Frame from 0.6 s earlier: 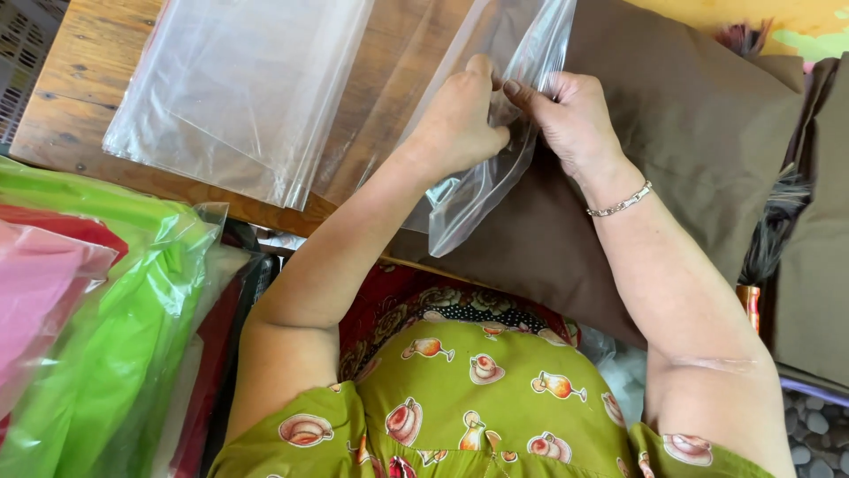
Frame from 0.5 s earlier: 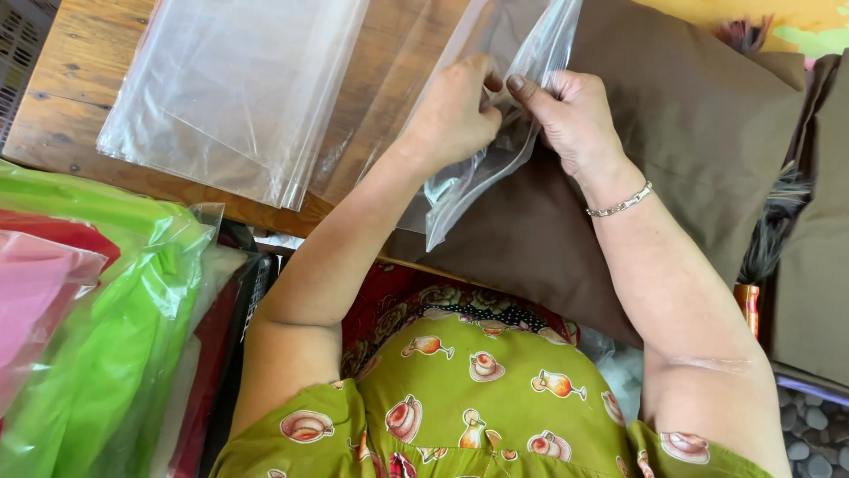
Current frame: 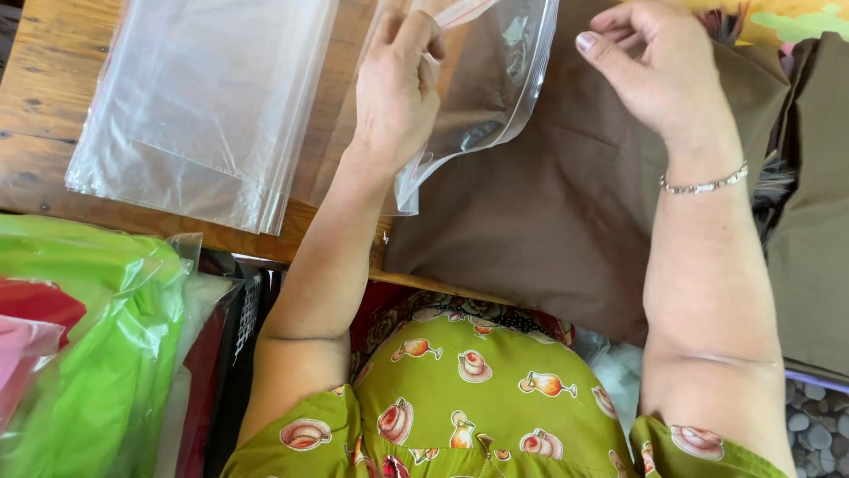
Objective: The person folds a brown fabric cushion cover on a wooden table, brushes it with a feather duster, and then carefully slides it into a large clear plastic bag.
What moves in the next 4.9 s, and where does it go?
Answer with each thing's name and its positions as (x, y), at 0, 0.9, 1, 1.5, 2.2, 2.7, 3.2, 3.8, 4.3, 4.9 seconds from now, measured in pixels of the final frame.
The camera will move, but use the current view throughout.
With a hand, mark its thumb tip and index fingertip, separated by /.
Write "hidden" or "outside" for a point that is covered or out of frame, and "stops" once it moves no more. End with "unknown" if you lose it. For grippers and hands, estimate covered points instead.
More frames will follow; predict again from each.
clear plastic bag: (444, 93) (398, 99) (391, 101) (418, 106) (417, 114) (433, 114) (465, 117) (480, 104) (492, 96) (528, 101)
brown fabric cushion cover: (597, 179) (595, 210) (598, 204) (704, 182) (659, 220) (683, 179) (664, 214) (670, 186) (670, 179) (670, 164)
left hand: (408, 63)/(433, 57) (502, 195)/(465, 110) (508, 167)/(470, 110) (492, 131)/(475, 150) (470, 157)/(487, 120) (497, 150)/(544, 106) (553, 149)/(617, 116) (528, 161)/(565, 137) (472, 165)/(467, 141) (527, 195)/(534, 170)
right hand: (585, 46)/(592, 35) (531, 290)/(565, 191) (564, 258)/(585, 188) (766, 167)/(778, 137) (732, 186)/(656, 148) (708, 131)/(649, 109) (649, 159)/(600, 156) (697, 140)/(630, 92) (719, 133)/(673, 69) (725, 108)/(730, 53)

